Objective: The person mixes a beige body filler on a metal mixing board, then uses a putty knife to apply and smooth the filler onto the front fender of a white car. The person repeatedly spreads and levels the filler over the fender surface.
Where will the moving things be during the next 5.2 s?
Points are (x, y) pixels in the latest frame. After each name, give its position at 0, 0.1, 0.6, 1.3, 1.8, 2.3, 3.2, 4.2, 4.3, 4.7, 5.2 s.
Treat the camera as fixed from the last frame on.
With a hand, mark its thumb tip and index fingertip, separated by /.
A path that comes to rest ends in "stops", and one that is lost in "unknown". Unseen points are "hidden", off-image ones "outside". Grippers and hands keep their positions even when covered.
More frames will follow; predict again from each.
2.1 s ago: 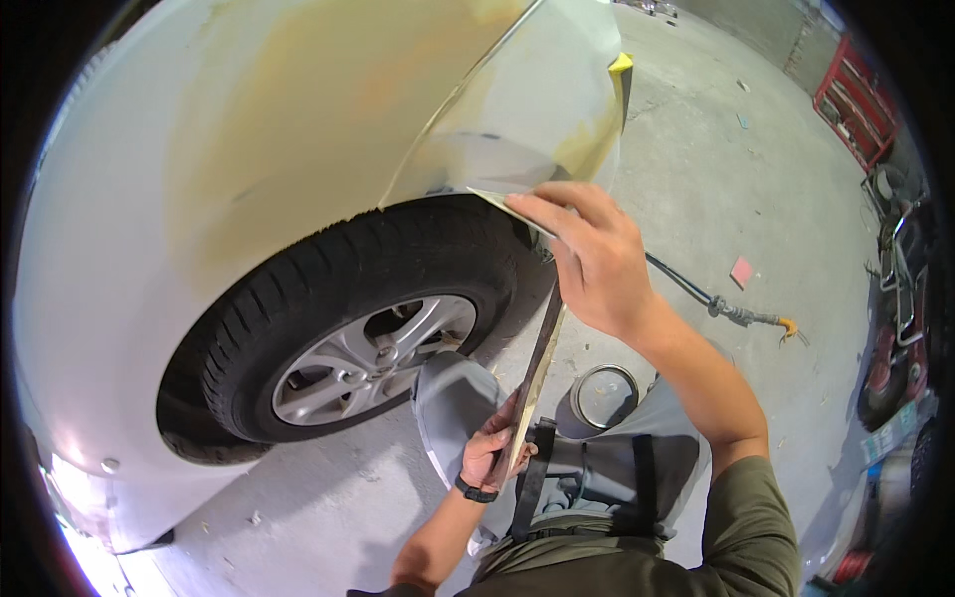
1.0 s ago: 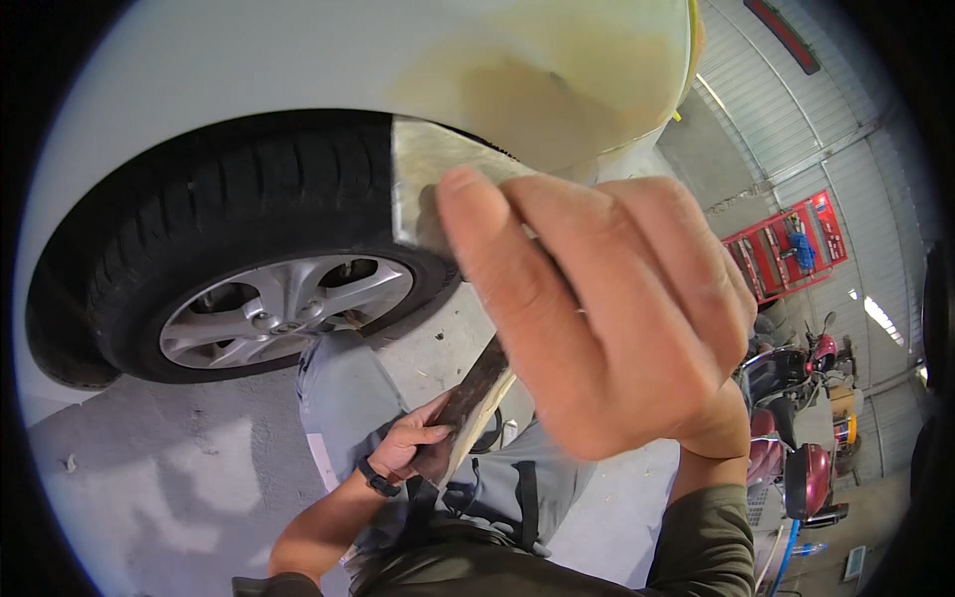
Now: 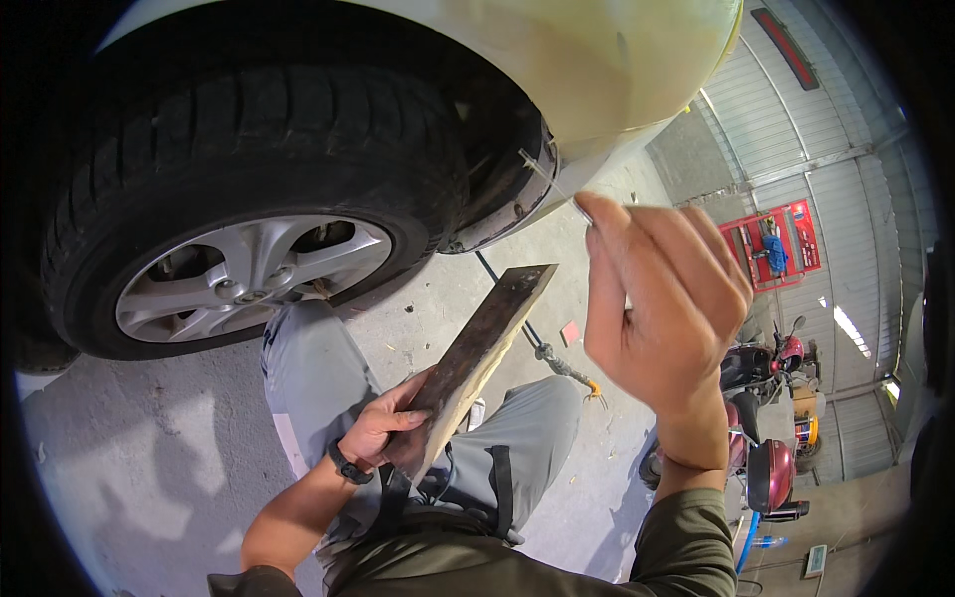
small metal putty knife: (560, 188) (547, 227) (565, 298) (543, 168) (557, 184) (559, 311) (565, 348) (498, 400) (501, 406) (548, 348) (568, 307)
long rectangular metal mixing board: (472, 367) (470, 366) (462, 354) (465, 365) (460, 363) (456, 351) (465, 341) (531, 307) (528, 303) (524, 309) (470, 329)
left hand: (424, 415)/(438, 371) (421, 416)/(436, 369) (411, 411)/(432, 363) (420, 408)/(437, 365) (418, 409)/(433, 366) (404, 414)/(426, 366) (428, 386)/(423, 324) (508, 326)/(511, 285) (503, 325)/(505, 281) (499, 334)/(496, 286) (439, 340)/(440, 323)
right hand: (614, 234)/(599, 203) (608, 276)/(593, 248) (590, 343)/(578, 308) (584, 233)/(582, 184) (568, 246)/(570, 196) (567, 322)/(570, 313) (578, 349)/(570, 335) (508, 401)/(509, 376) (519, 396)/(515, 371) (561, 350)/(556, 327) (585, 311)/(571, 292)

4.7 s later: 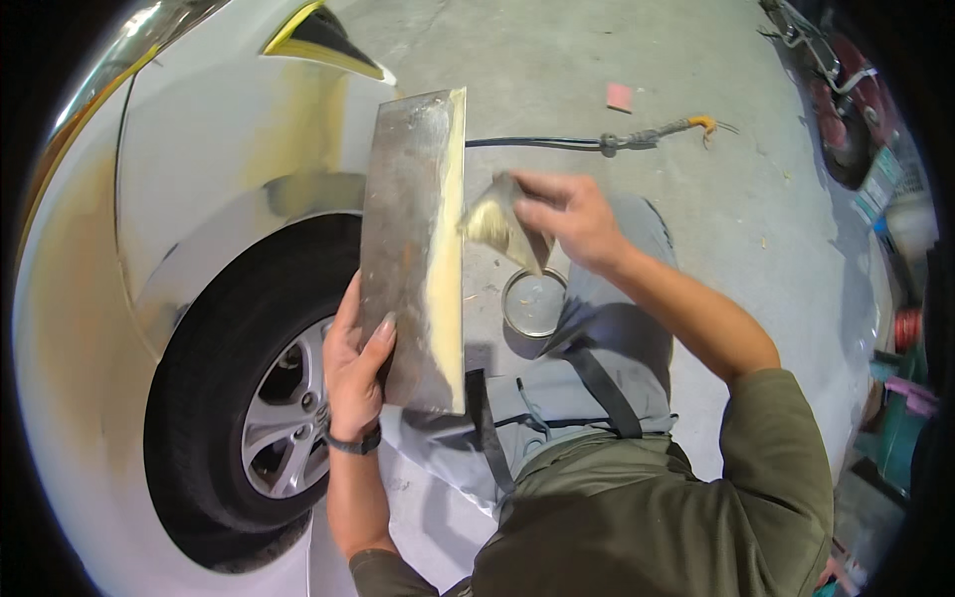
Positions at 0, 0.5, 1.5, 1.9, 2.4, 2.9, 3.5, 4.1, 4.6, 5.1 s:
small metal putty knife: (507, 222) (459, 179) (290, 120) (282, 129) (287, 236) (274, 230) (280, 206) (315, 99) (312, 214) (308, 141)
long rectangular metal mixing board: (415, 249) (477, 244) (474, 272) (472, 281) (477, 266) (475, 274) (478, 266) (473, 287) (478, 268) (466, 289)
left hand: (392, 323)/(375, 266) (455, 290)/(457, 264) (460, 299)/(458, 276) (458, 303)/(457, 283) (453, 309)/(446, 284) (454, 307)/(451, 287) (453, 303)/(449, 283) (456, 305)/(453, 286) (442, 301)/(445, 289) (450, 313)/(451, 293)
right hand: (518, 213)/(500, 186) (469, 166)/(451, 155) (340, 142)/(295, 121) (330, 139)/(286, 120) (317, 238)/(283, 216) (297, 249)/(271, 225) (315, 220)/(284, 196) (346, 128)/(319, 98) (351, 215)/(317, 192) (344, 157)/(315, 138)

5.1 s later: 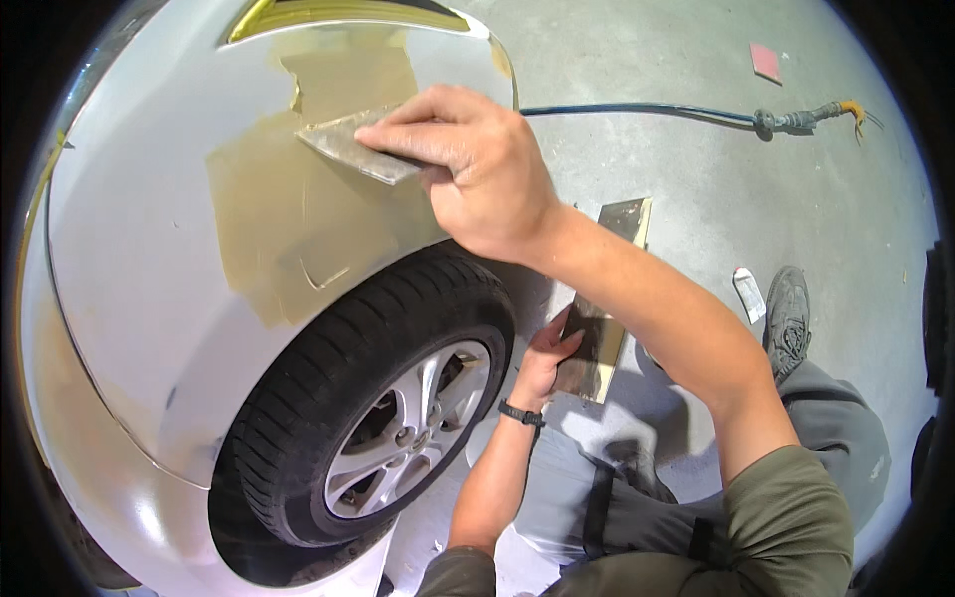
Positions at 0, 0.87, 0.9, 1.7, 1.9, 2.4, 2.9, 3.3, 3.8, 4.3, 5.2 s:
small metal putty knife: (358, 146) (393, 118) (393, 142) (608, 374) (644, 291) (668, 92) (506, 204) (452, 173) (497, 241) (444, 153) (477, 357)
long rectangular metal mixing board: (601, 306) (594, 310) (592, 310) (581, 226) (554, 232) (533, 249) (449, 111) (386, 90) (420, 162) (369, 74) (399, 292)
left hand: (580, 337)/(582, 306) (574, 339)/(574, 304) (572, 340)/(573, 306) (553, 326)/(576, 284) (565, 364)/(546, 294) (516, 410)/(479, 341) (286, 182)/(372, 79) (210, 156)/(291, 76) (241, 279)/(312, 167) (216, 125)/(289, 61) (291, 392)/(338, 298)
right hand: (426, 161)/(368, 142) (453, 137)/(400, 114) (456, 160)/(403, 137) (645, 419)/(602, 431) (677, 345)/(657, 346) (688, 95)/(647, 48) (502, 149)/(448, 84) (446, 121)/(399, 77) (474, 179)/(425, 130) (433, 98)/(395, 60) (484, 313)/(433, 245)

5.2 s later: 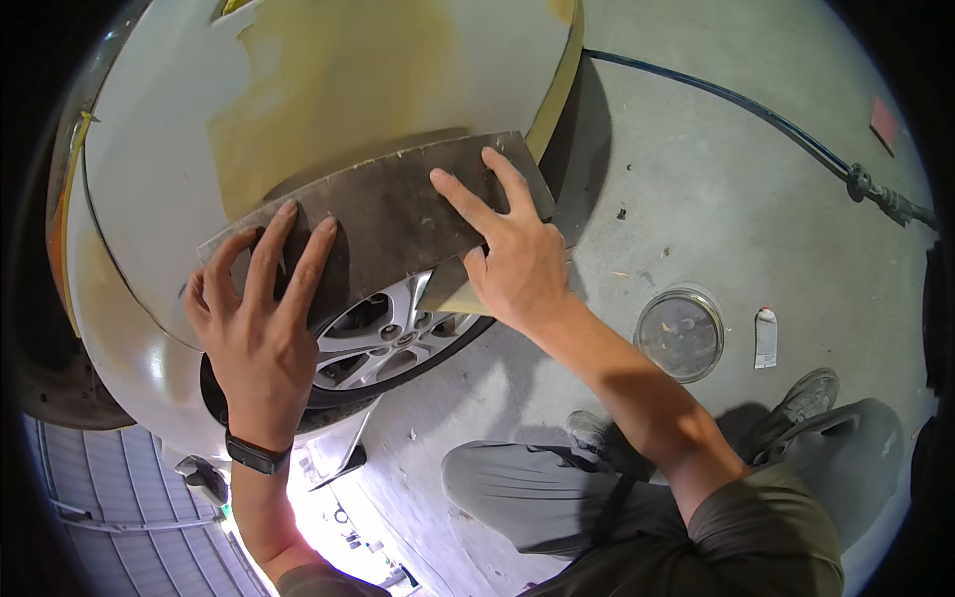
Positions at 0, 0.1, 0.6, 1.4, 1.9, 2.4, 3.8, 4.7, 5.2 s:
small metal putty knife: (452, 291) (449, 303) (489, 241) (454, 114) (461, 258) (455, 307) (460, 168) (460, 314) (474, 126)
long rectangular metal mixing board: (388, 219) (387, 240) (395, 174) (357, 35) (371, 191) (385, 257) (362, 85) (397, 262) (371, 37)
left hand: (274, 291)/(324, 222) (288, 305)/(331, 240) (245, 271)/(302, 181) (183, 135)/(253, 50) (244, 274)/(296, 201) (291, 322)/(328, 268) (201, 180)/(269, 91) (298, 323)/(334, 270) (196, 125)/(272, 38)
right hand: (477, 250)/(436, 179) (472, 264)/(433, 193) (520, 176)/(460, 113) (484, 45)/(424, 2) (505, 201)/(432, 136) (484, 267)/(437, 212) (491, 110)/(434, 44) (484, 270)/(441, 222) (496, 67)/(450, 7)

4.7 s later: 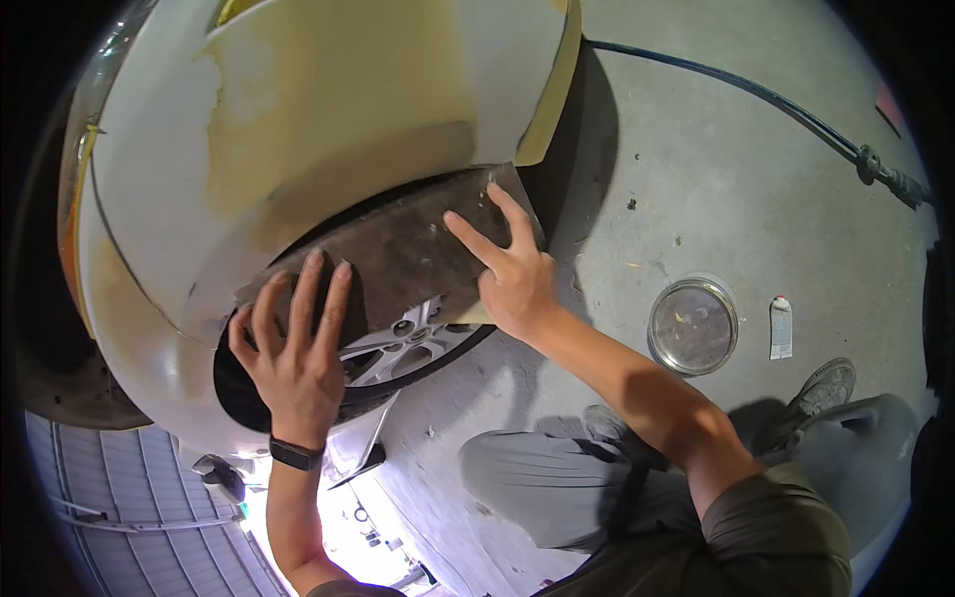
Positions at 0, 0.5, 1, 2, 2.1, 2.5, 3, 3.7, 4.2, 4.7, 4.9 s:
small metal putty knife: (469, 307) (472, 119) (458, 90) (468, 287) (467, 303) (494, 331) (476, 99) (482, 139) (473, 288) (497, 316) (579, 323)
long rectangular metal mixing board: (403, 257) (362, 39) (353, 19) (381, 220) (386, 242) (414, 274) (350, 24) (360, 59) (384, 210) (414, 256) (437, 280)
left hand: (307, 319)/(341, 266) (198, 133)/(264, 46) (197, 99)/(259, 23) (275, 299)/(312, 231) (284, 314)/(320, 250) (338, 348)/(354, 295) (205, 103)/(266, 29) (202, 136)/(265, 57) (275, 289)/(321, 221) (324, 331)/(349, 273) (352, 351)/(375, 299)
right hand: (493, 264)/(446, 216) (491, 60)/(439, 4) (476, 28)/outside (489, 237)/(442, 172) (487, 255)/(444, 192) (511, 277)/(462, 231) (478, 22)/outside (478, 58)/(428, 15) (486, 236)/(443, 173) (512, 265)/(459, 216) (527, 260)/(491, 233)

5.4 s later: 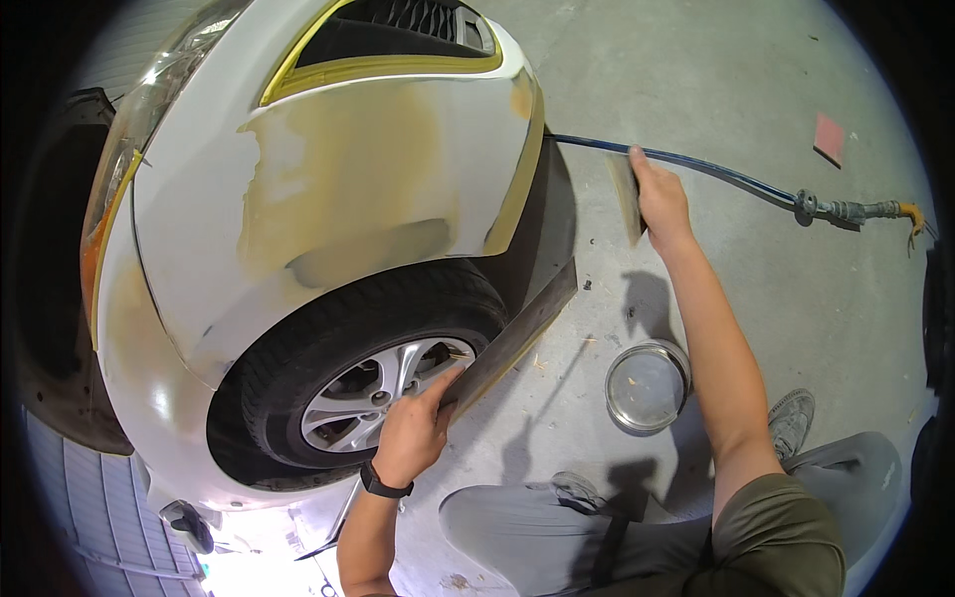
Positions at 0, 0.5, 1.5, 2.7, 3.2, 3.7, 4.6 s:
small metal putty knife: (627, 197) (514, 281) (464, 203) (551, 339) (443, 95) (267, 123) (441, 155)
long rectangular metal mixing board: (507, 346) (413, 221) (369, 138) (432, 346) (501, 356) (534, 356) (575, 319)
left hand: (451, 406)/(459, 365) (303, 299)/(349, 232) (251, 181)/(302, 132) (357, 420)/(375, 385) (455, 425)/(460, 390) (493, 428)/(495, 392) (545, 370)/(550, 332)
right hand: (627, 148)/(610, 167) (519, 221)/(481, 167) (473, 147)/(430, 116) (526, 272)/(504, 249) (460, 105)/(443, 86) (310, 128)/(273, 121) (509, 162)/(437, 147)

